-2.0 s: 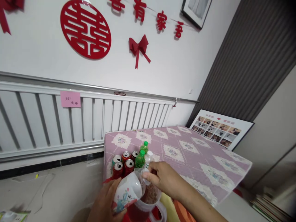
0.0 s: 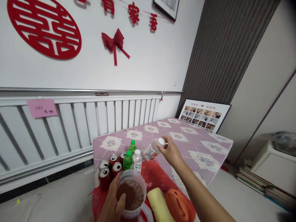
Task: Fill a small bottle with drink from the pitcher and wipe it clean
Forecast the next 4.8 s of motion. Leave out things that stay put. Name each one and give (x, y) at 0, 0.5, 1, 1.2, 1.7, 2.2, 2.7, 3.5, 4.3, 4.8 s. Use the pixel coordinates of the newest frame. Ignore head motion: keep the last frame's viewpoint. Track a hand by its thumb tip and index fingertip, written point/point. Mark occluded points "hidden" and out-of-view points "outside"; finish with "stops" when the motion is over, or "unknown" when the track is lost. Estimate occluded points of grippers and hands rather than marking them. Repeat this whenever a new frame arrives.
small clear bottle with printed label: (152, 150) (145, 156) stops
white bottle cap: (161, 142) (147, 147) (144, 147) stops
clear plastic pitcher: (131, 196) (131, 196) (131, 195) (131, 195) (131, 199) (131, 202) (131, 201) (119, 190) stops
orange pitcher lid: (179, 205) (179, 205) (179, 205) (179, 205) (175, 205) (181, 208) (179, 193) (152, 200) (141, 198) (132, 193)
right hand: (158, 145)/(161, 138) (145, 150)/(145, 145) (145, 153)/(144, 144) (150, 154)/(149, 145) (175, 200)/(173, 194) (181, 221)/outside (193, 208)/(188, 207) (169, 195)/(156, 190) (153, 202)/(158, 175) outside/(144, 181)

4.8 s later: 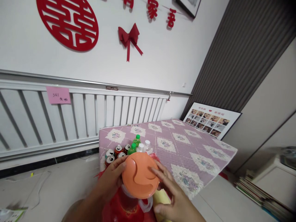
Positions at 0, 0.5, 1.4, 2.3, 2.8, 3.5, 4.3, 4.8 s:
clear plastic pitcher: (135, 197) (134, 195) (128, 190) (131, 190) stops
orange pitcher lid: (141, 175) (141, 172) (135, 172) (131, 172) stops
left hand: (129, 162)/(132, 157) (136, 156)/(143, 158) (117, 168)/(119, 159) (134, 199)/(122, 163) (136, 196)/(123, 164) (137, 197)/(123, 166) (136, 196)/(124, 170) (139, 193)/(121, 177)
right hand: (151, 203)/(150, 169) (151, 192)/(150, 180) (134, 187)/(134, 185) (135, 178)/(127, 163) (135, 176)/(126, 166) (135, 171)/(133, 163) (135, 169)/(134, 163) (132, 172)/(132, 165)

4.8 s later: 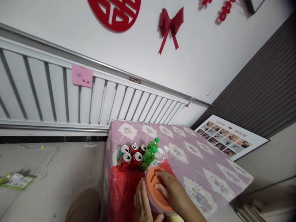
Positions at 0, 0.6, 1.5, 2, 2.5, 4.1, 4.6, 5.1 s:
clear plastic pitcher: (153, 203) (152, 201) (154, 204) (155, 205) (153, 206) (157, 209) (159, 209) (187, 197)
orange pitcher lid: (161, 188) (160, 187) (162, 191) (166, 194) (159, 192) (163, 196) (166, 195) (197, 182)
right hand: (156, 183)/(154, 173) (157, 181)/(154, 173) (158, 186)/(154, 179) (169, 178)/(167, 168) (188, 198)/(182, 190) (182, 199)/(181, 206) (180, 196)/(180, 207) (213, 191)/(208, 203)

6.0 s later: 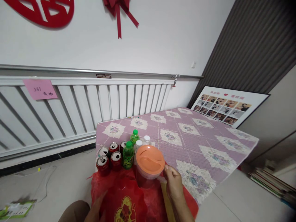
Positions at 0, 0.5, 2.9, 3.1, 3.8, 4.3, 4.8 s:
left hand: (102, 212)/(107, 196) (103, 210)/(104, 194) (111, 165)/(116, 184) (117, 158)/(120, 179) (122, 158)/(122, 177) (111, 182)/(113, 187) (106, 185)/(108, 177)

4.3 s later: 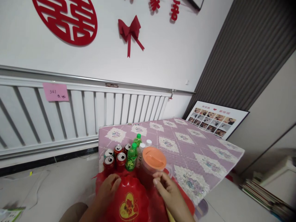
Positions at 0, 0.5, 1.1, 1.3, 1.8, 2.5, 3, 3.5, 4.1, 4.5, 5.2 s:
small clear bottle with printed label: (149, 144) (149, 144) (149, 144) (156, 132) (132, 184) (130, 199) stops
white bottle cap: (149, 142) hidden hidden hidden (149, 174) (131, 189) stops
left hand: (120, 178)/(120, 183) (111, 184)/(111, 178) (111, 190)/(111, 181) (112, 189)/(111, 180) (105, 185)/(107, 181) (136, 205)/(133, 186) (134, 202)/(132, 188) (135, 202)/(132, 187) (134, 199)/(132, 186) (132, 196)/(132, 187) (132, 196)/(132, 187)
right hand: (154, 178)/(153, 178) (150, 140)/(150, 136) (148, 139)/(149, 136) (158, 131)/(158, 125) (146, 182)/(141, 169) (129, 201)/(126, 181) (128, 194)/(132, 187) (129, 195)/(129, 185) (129, 194)/(130, 186) (126, 194)/(133, 182) (128, 195)/(131, 180)

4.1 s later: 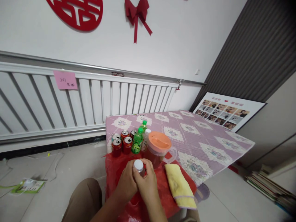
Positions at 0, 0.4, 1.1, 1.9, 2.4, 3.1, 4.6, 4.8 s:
small clear bottle with printed label: (138, 173) (138, 172) (138, 172) (138, 173) (138, 172) (137, 174) (133, 167) (134, 167)
white bottle cap: (138, 165) (138, 164) (138, 164) (138, 164) (152, 163) hidden (170, 199) (170, 199)
folded yellow towel: (180, 186) (180, 186) (180, 186) (180, 186) (180, 186) (179, 183) (179, 184) (177, 180)
left hand: (141, 173)/(140, 163) (140, 170)/(140, 164) (140, 171)/(140, 163) (139, 170)/(139, 162) (141, 178)/(138, 162) (141, 178)/(137, 162) (136, 171)/(133, 157) (136, 172)/(133, 157)
right hand: (137, 167)/(138, 161) (135, 168)/(141, 160) (137, 168)/(139, 157) (135, 168)/(140, 157) (150, 164)/(151, 159) (173, 192)/(165, 188) (168, 182)/(167, 174) (179, 157)/(181, 156)

